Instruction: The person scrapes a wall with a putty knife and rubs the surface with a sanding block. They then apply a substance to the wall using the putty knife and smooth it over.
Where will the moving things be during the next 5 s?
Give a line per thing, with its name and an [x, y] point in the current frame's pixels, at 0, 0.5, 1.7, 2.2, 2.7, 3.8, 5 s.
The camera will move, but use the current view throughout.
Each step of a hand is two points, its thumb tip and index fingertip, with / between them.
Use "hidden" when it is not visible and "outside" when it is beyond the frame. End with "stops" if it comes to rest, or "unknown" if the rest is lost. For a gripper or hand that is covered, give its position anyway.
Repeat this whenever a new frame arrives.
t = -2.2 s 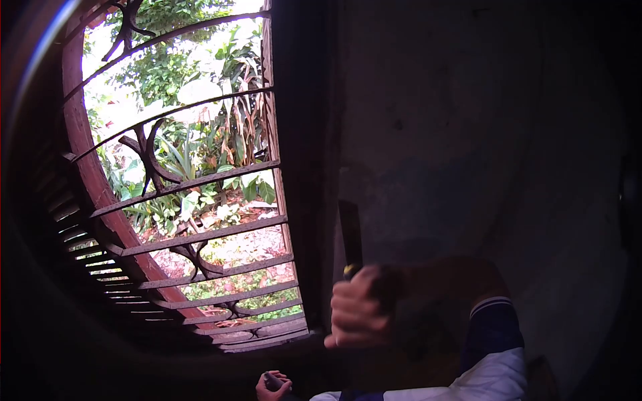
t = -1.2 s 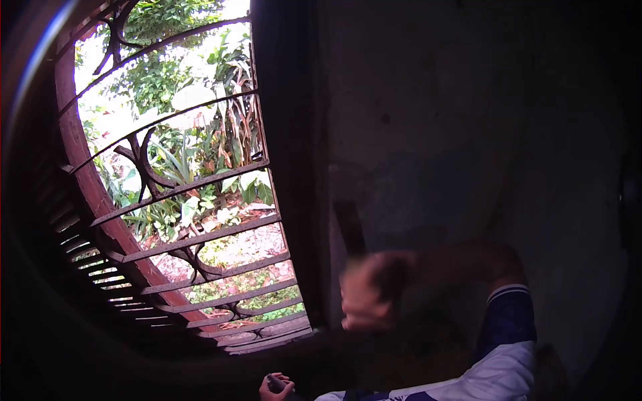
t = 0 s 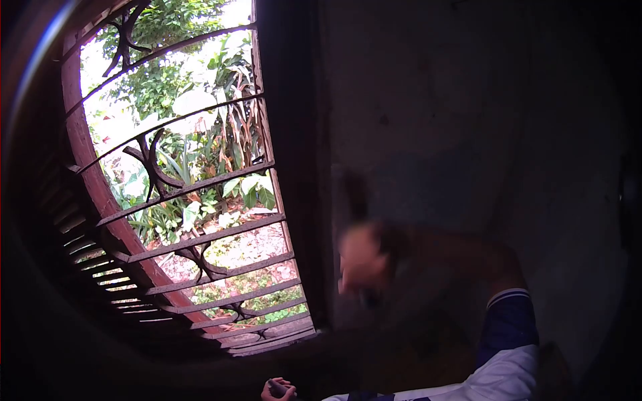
putty knife with black and yellow handle: [359, 223] [350, 225] [368, 246] [374, 256] [381, 284] [436, 330] [408, 223]
small gray sanding block: [277, 388] [276, 397] [309, 397] outside outside outside [313, 366]
left hand: [293, 387]/[282, 378] [293, 395]/[281, 386] [313, 392]/[310, 392] outside outside outside [330, 367]/[322, 365]
right hand: [343, 307]/[362, 294] [333, 283]/[357, 273] [381, 326]/[380, 291] [395, 324]/[391, 291] [391, 353]/[391, 321] [451, 331]/[441, 329] [408, 249]/[413, 225]

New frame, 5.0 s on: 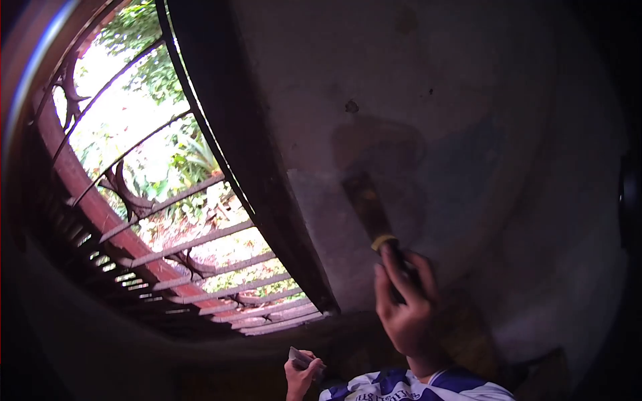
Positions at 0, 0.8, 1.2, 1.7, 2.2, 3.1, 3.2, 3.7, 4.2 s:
putty knife with black and yellow handle: [383, 241] [357, 233] [359, 253] [368, 231] [395, 234] [406, 214] [400, 210] [407, 208] [401, 227]
small gray sanding block: [302, 358] [269, 339] [261, 340] [259, 337] [259, 335] [279, 338] [281, 338] [277, 342] [278, 343]
left hand: [318, 360]/[311, 357] [282, 344]/[279, 338] [271, 347]/[269, 340] [270, 345]/[268, 339] [270, 343]/[268, 338] [292, 342]/[288, 335] stops
right hand: [383, 270]/[386, 246] [356, 258]/[359, 237] [359, 275]/[365, 259] [366, 255]/[374, 235] [393, 255]/[404, 235] [410, 234]/[410, 212] [402, 238]/[400, 217] [412, 228]/[415, 205] [409, 246]/[409, 228]

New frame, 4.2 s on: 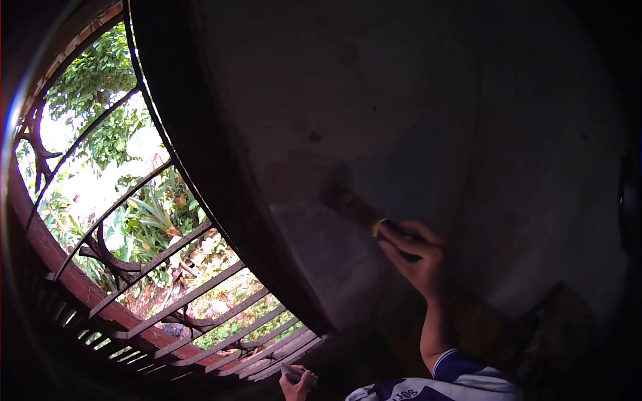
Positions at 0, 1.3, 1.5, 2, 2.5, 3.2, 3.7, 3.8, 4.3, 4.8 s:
putty knife with black and yellow handle: [379, 227] [346, 255] [343, 263] [327, 265] [337, 274] [329, 260] [325, 267] [329, 262] [345, 238] [357, 229]
small gray sanding block: [295, 374] [284, 379] [280, 380] [277, 378] [272, 380] [259, 379] [269, 377] [266, 377] [272, 375] [282, 374]
left hand: [310, 372]/[302, 368] [298, 377]/[291, 373] [294, 377]/[288, 373] [289, 376]/[283, 374] [286, 380]/[281, 376] [272, 379]/[268, 375] [283, 380]/[277, 377] [279, 378]/[275, 374] [286, 375]/[280, 373] [295, 374]/[290, 370]
right hand: [390, 240]/[387, 224] [350, 267]/[349, 248] [347, 280]/[346, 260] [331, 282]/[335, 263] [337, 292]/[344, 274] [332, 277]/[338, 257] [330, 282]/[331, 262] [334, 279]/[336, 259] [350, 255]/[351, 235] [366, 242]/[363, 220]

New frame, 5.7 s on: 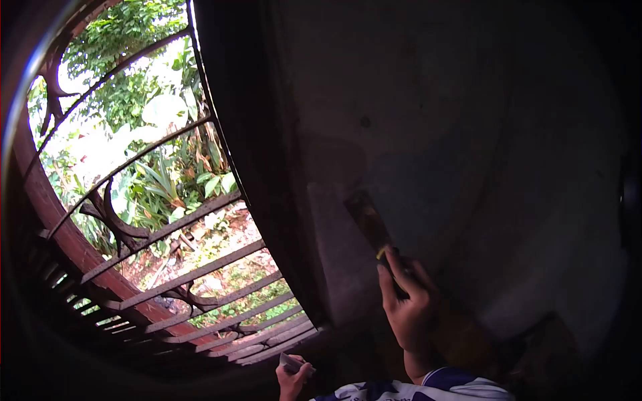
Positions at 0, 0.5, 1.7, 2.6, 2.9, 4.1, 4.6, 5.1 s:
putty knife with black and yellow handle: [383, 251] [375, 242] [376, 244] [367, 240] [364, 241] [386, 253] [378, 240] [380, 260]
small gray sanding block: [292, 364] [284, 364] [284, 365] [284, 367] [283, 369] [279, 370] [289, 371] [298, 389]
left hand: [310, 363]/[302, 361] [300, 362]/[294, 359] [299, 364]/[293, 360] [301, 369]/[294, 365] [299, 368]/[291, 365] [294, 369]/[288, 364] [305, 369]/[297, 365] [315, 384]/[305, 383]
right hand: [385, 268]/[390, 245] [375, 264]/[381, 238] [374, 264]/[380, 240] [367, 257]/[374, 232] [365, 261]/[373, 235] [380, 266]/[387, 241] [382, 253]/[389, 229] [378, 282]/[384, 254]

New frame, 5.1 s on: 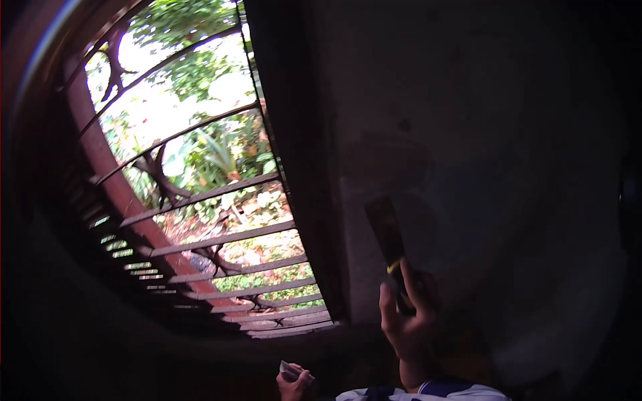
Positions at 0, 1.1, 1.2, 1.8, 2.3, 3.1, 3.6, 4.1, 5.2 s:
putty knife with black and yellow handle: [395, 266] [392, 311] [391, 290] [388, 252] [391, 246] [416, 265] [408, 266] [404, 260] outside
small gray sanding block: [291, 371] outside outside outside outside outside outside outside outside
left hand: [308, 372]/[299, 367] outside outside outside outside outside outside outside outside
right hand: [388, 287]/[400, 261] [380, 384]/[389, 352] [375, 357]/[381, 326] [397, 333]/[399, 298] [401, 322]/[397, 292] [439, 328]/[430, 301] [424, 336]/[419, 303] [415, 336]/[412, 302] outside

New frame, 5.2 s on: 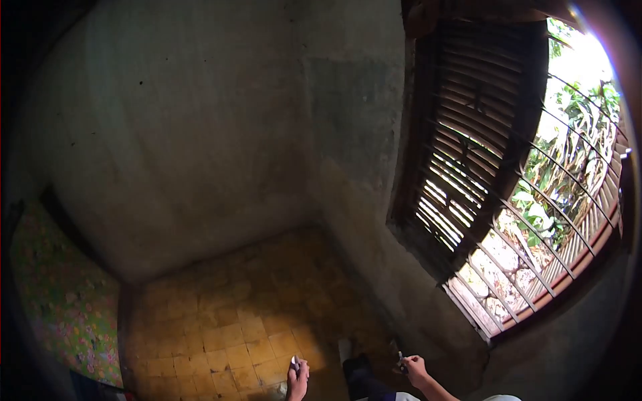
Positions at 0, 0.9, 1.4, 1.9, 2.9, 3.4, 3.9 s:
putty knife with black and yellow handle: [400, 359] [292, 221] [300, 191] [296, 117] [300, 67] [302, 78] [305, 66]
small gray sanding block: [295, 364] [234, 242] [258, 177] hidden hidden hidden hidden
left hand: [301, 362]/[305, 370] [235, 240]/[237, 240] [259, 176]/[263, 177] [281, 151]/[285, 152] [286, 134]/[288, 135] stops
right hand: [401, 360]/[405, 360] [290, 218]/[295, 225] [304, 192]/[306, 196] [299, 115]/[300, 116] [294, 77]/[296, 74] [292, 87]/[293, 84] [298, 76]/[299, 75]

